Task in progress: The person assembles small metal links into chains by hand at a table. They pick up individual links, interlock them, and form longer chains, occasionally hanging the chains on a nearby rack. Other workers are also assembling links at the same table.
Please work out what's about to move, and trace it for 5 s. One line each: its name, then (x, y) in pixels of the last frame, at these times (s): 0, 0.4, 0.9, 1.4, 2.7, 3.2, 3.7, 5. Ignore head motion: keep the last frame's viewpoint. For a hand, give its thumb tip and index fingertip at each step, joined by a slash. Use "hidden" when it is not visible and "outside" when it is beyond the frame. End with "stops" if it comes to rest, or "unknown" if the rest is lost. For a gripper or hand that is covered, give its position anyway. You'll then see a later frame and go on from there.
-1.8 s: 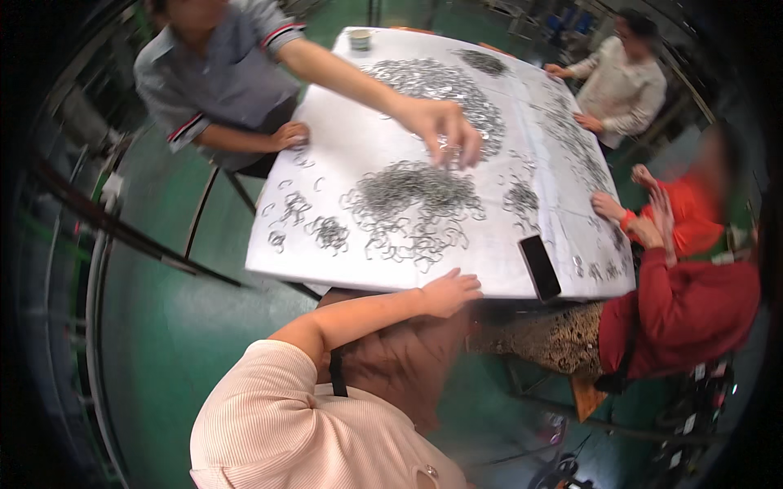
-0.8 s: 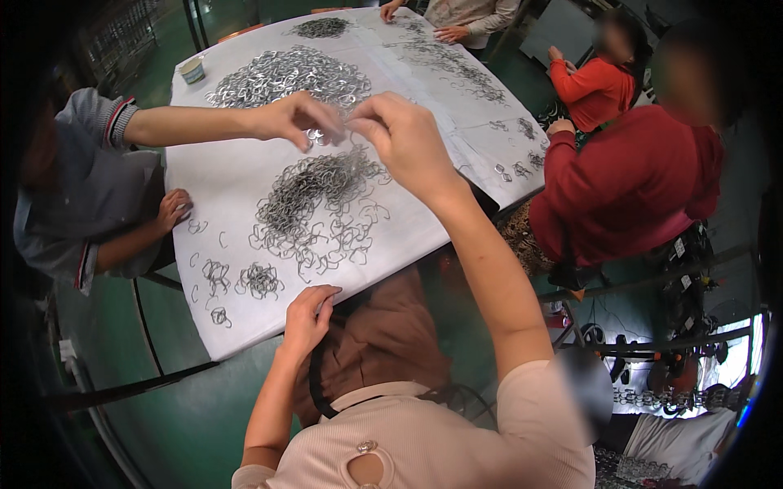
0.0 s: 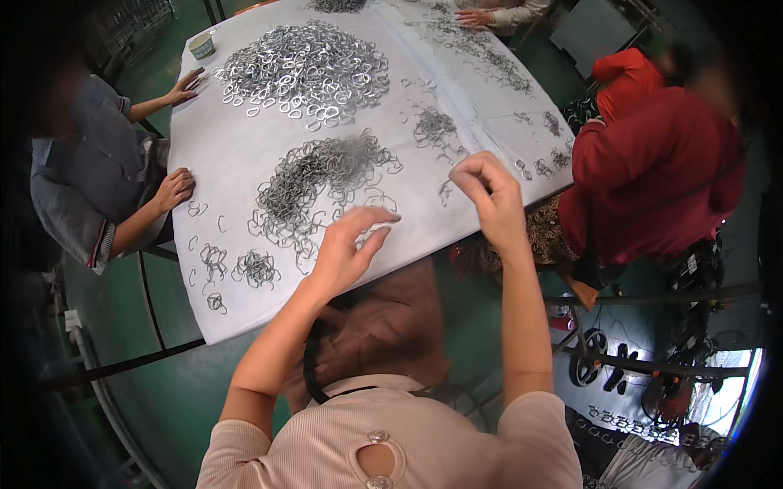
silver metal D-ring: (447, 191) (429, 205) (420, 191) (445, 183) (557, 112) (581, 110) (586, 112) hidden
left hand: (382, 234)/(390, 222) (418, 212)/(417, 199) (413, 198)/(408, 191) (434, 196)/(429, 191) unknown
right hand: (455, 178)/(456, 175) (435, 201)/(435, 194) (420, 211)/(427, 196) (435, 207)/(446, 196) (566, 109)/(568, 112) (592, 107)/(592, 109) (584, 116)/(587, 119) (402, 124)/(405, 113)

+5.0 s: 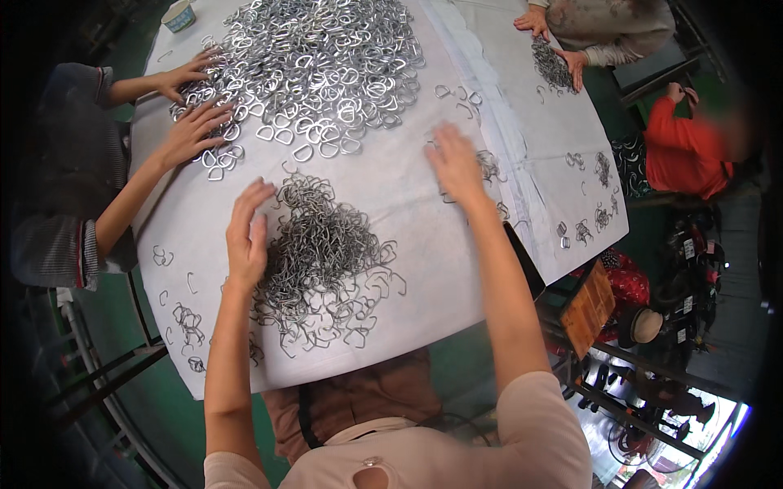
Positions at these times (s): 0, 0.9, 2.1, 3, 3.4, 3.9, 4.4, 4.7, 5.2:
black smartphone: (525, 262) (525, 262) (526, 217) (538, 222) stops
pile of dark metal links: (321, 259) (323, 265) (323, 249) (323, 274) (341, 243) (307, 287) (324, 271) (317, 272) (331, 264)
small cluster of dark metal links: (478, 169) (418, 173) (391, 195) hidden hidden hidden hidden hidden hidden
left hand: (262, 214)/(270, 190) (273, 209)/(285, 188) (435, 255)/(453, 241) (316, 300)/(322, 278) (177, 344)/(167, 329) (171, 370)/(156, 353) (205, 315)/(172, 313) (194, 243)/(178, 225) (283, 224)/(278, 197)
right hand: (428, 149)/(434, 131) (423, 171)/(440, 154) (511, 230)/(537, 208) (421, 187)/(414, 166) (388, 215)/(389, 187) (278, 339)/(255, 323) (260, 303)/(241, 286) (288, 306)/(272, 287) (416, 228)/(429, 205)

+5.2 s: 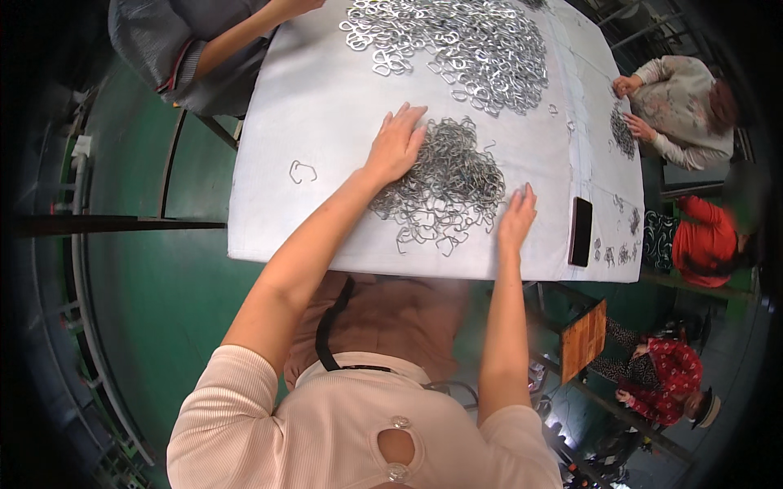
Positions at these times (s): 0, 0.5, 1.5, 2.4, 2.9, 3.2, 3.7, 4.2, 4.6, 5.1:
pile of dark metal links: (445, 181) (421, 174) (430, 186) (440, 176) stops
stool with light wooden seat: hidden hidden hidden (395, 417) hidden hidden hidden hidden (395, 381) (369, 356)
left hand: (426, 132)/(425, 113) (413, 131)/(417, 126) (400, 143)/(409, 124) (422, 234)/(446, 228) (427, 217)/(451, 209) (423, 203)/(448, 194) (406, 219)/(432, 211) (435, 255)/(459, 244) (415, 253)/(436, 253) (417, 231)/(439, 240)
right hand: (508, 190)/(520, 179) (440, 143)/(442, 135) (461, 165)/(460, 146) (494, 340)/(492, 332) (433, 347)/(424, 347) (455, 331)/(450, 331) (506, 288)/(504, 286) (446, 349)/(444, 346) (395, 368)/(413, 376) (378, 388)/(374, 398)

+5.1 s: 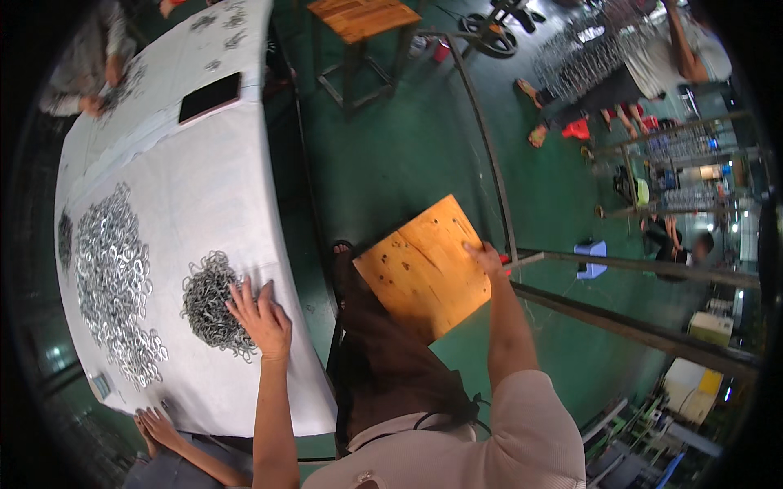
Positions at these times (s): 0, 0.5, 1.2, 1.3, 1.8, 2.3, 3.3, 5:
stool with light wooden seat: (425, 269) (409, 260) (449, 206) (446, 200) (446, 201) (455, 173) stops
left hand: (268, 304)/(266, 283) (289, 310)/(275, 289) (309, 323)/(294, 299) (312, 325)/(297, 301) (294, 308)/(283, 286) (266, 286)/(257, 265) (606, 345)/(614, 342) (603, 391)/(600, 391)
right hand: (460, 247)/(477, 240) (436, 212)/(456, 213) (451, 147)/(465, 148) (453, 143)/(463, 155) (452, 198)/(456, 177) (446, 360)/(446, 350) (586, 380)/(584, 377) (660, 297)/(658, 298)

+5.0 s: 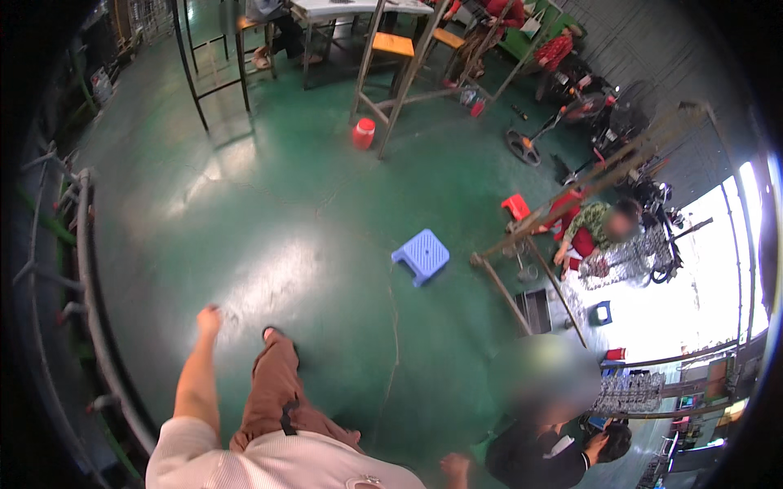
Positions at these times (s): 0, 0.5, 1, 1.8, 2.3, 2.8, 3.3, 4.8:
left hand: (214, 313)/(213, 308) (230, 242)/(231, 244) (217, 183)/(215, 192) (288, 18)/(289, 19) outside outside outside outside
right hand: (445, 449)/(440, 448) (377, 272)/(380, 277) (301, 70)/(303, 69) unknown

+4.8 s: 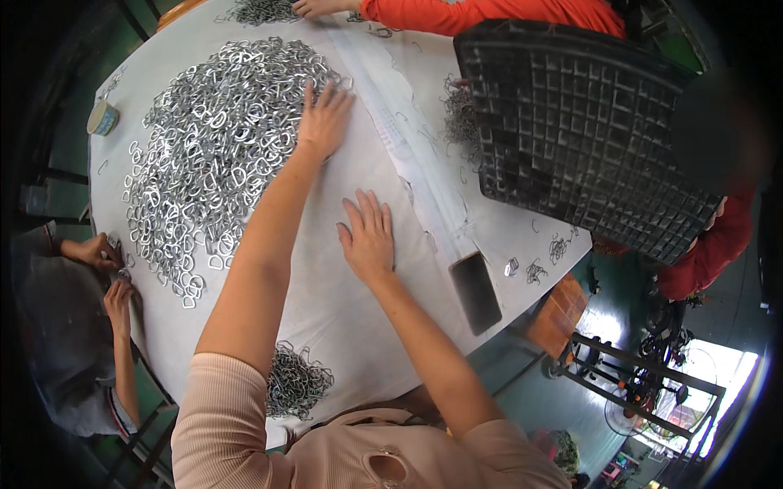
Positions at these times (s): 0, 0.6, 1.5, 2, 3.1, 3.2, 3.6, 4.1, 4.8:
black plastic crate: (587, 137) (587, 137) (587, 137) (587, 137) (493, 255) (469, 252) (457, 309) (467, 393) (384, 399)
left hand: (348, 116)/(351, 98) (257, 264)/(252, 232) (242, 397)/(228, 382) (208, 369)/(218, 361) (217, 368)/(242, 332) (226, 371)/(279, 315) (325, 437)/(333, 382) (356, 440)/(366, 379) (276, 217)/(289, 200)
right hand: (341, 227)/(348, 202) (339, 218)/(346, 190) (366, 341)/(367, 316) (368, 341)/(372, 336) (512, 362)/(508, 341) (533, 359)/(531, 337) (557, 376)/(555, 355) (545, 477)/(588, 482) (405, 416)/(424, 412)

